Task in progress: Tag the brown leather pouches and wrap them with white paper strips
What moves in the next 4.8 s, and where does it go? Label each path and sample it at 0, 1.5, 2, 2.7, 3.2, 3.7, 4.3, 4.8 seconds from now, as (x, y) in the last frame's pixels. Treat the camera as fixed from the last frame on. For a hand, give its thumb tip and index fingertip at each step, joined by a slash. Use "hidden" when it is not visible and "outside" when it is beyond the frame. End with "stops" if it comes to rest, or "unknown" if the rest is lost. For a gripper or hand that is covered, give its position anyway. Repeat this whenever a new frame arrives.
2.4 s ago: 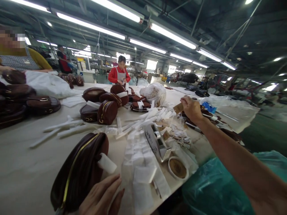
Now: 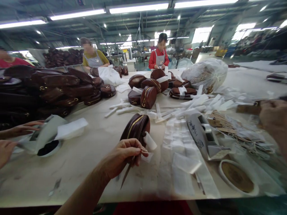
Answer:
brown hang tag with white string: (126, 175) hidden (118, 198) (132, 196) (138, 205) (144, 199) (159, 180) (162, 181)
left hand: (142, 152)/(142, 153) (130, 195)/(129, 186) (132, 188)/(133, 192) (140, 172)/(141, 178) (136, 197)/(158, 200) (147, 193)/(154, 199) unknown
right hand: (249, 101)/(254, 107) (144, 174)/(137, 171) (149, 169)/(151, 173) (158, 174)/(160, 181) (166, 167)/(168, 172) (168, 165)/(167, 166) (169, 163)/(170, 166) (177, 148)/(179, 153)

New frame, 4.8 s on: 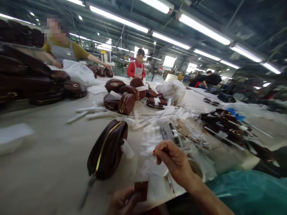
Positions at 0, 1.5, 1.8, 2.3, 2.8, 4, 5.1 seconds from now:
brown hang tag with white string: (141, 191) (145, 167) (135, 185) (126, 202) (121, 214) hidden hidden
left hand: (140, 195)/(144, 199) (143, 171)/(142, 175) (132, 169)/(131, 174) (122, 193)/(120, 200) (105, 205)/(105, 202) (92, 179)/(92, 178) (90, 174)/(90, 179)
right hand: (156, 153)/(158, 157) (142, 170)/(142, 163) (132, 193)/(129, 182) (122, 214)/(118, 190) (121, 206)/(116, 214) (91, 202)/(100, 212) (102, 198)/(112, 208)

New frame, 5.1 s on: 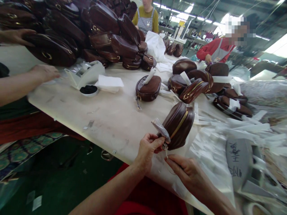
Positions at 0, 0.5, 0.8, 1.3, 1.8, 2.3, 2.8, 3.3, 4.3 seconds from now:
brown hang tag with white string: hidden (178, 179) (175, 176) (174, 173) (165, 172) (157, 171) (163, 170) (164, 171) (173, 185)
left hand: (166, 138)/(158, 139) (165, 143)/(161, 141) (163, 149)/(165, 147) (164, 150)/(165, 148) (163, 153)/(163, 155) (160, 180)/(159, 181) (161, 181)/(160, 181) (164, 179)/(162, 177) (163, 155)/(161, 154)
right hand: (167, 161)/(169, 172) (164, 161)/(175, 174) (166, 154)/(168, 165) (166, 150)/(168, 162) (165, 153)/(168, 164) (165, 164)/(165, 164) (166, 163)/(165, 164) (166, 163)/(165, 166) (166, 170)/(165, 170)

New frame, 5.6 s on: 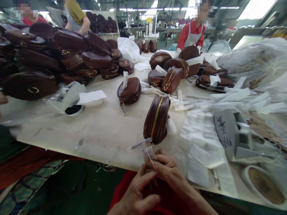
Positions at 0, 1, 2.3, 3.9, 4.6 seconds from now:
brown leather pouch with gold zipper: (157, 119) (157, 119) (165, 126) (162, 133) (163, 139)
brown hang tag with white string: (149, 155) (142, 169) (142, 169) hidden hidden
narrow white paper strip: hidden hidden hidden (185, 85) (162, 126)
right hand: (150, 160)/(150, 171) (164, 156)/(161, 149) (168, 122)/(177, 113) (186, 100)/(183, 101) (183, 135)/(180, 140)

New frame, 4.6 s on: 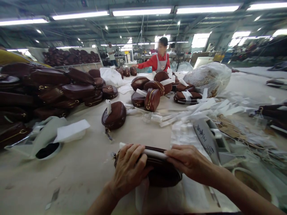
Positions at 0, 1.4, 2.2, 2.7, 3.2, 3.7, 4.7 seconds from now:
brown leather pouch with gold zipper: (150, 166) (142, 153) (129, 145) (142, 141) (152, 153) (145, 155) (147, 155)
narrow white paper strip: (147, 152) (151, 131) (130, 119) hidden hidden hidden (131, 138)
wide white tissue paper strip: (178, 136) (175, 148) (161, 150) (160, 158) (146, 127) (144, 130) (144, 129)
left hand: (151, 164)/(148, 158) (145, 136)/(142, 136) (123, 131)/(121, 129) (145, 124)/(140, 127) (156, 138)/(151, 141) (150, 137)/(144, 141) (148, 138)/(147, 139)
right hand: (168, 158)/(167, 163) (184, 132)/(177, 128) (167, 168)/(162, 157) (166, 175)/(158, 171) (151, 188)/(144, 178) (156, 190)/(145, 180) (161, 158)/(159, 162)

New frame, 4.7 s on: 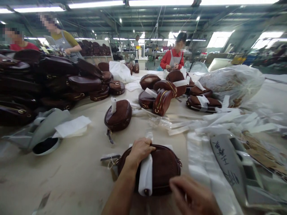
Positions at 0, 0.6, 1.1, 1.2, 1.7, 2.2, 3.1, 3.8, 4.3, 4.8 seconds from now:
brown leather pouch with gold zipper: (150, 169) (151, 171) (150, 170) (150, 170) (148, 170) (147, 174) (148, 165) (147, 169) stops
wide white tissue paper strip: (149, 136) (151, 140) (147, 136) (146, 135) (146, 145) (146, 155) (147, 162) (148, 160) stops
left hand: (153, 148)/(151, 148) (153, 147)/(151, 146) (153, 147)/(150, 147) (153, 148)/(150, 147) (150, 145)/(147, 148) (149, 155)/(149, 160) (140, 185)/(150, 175) (145, 187)/(153, 177) unknown
right hand: (170, 184)/(166, 188) (150, 138)/(152, 135) (147, 136)/(150, 136) (146, 135)/(149, 136) (149, 148)/(149, 147) (155, 160)/(152, 140) (159, 188)/(145, 178) (178, 139)/(172, 134) (208, 116)/(210, 114) (272, 127)/(267, 126)

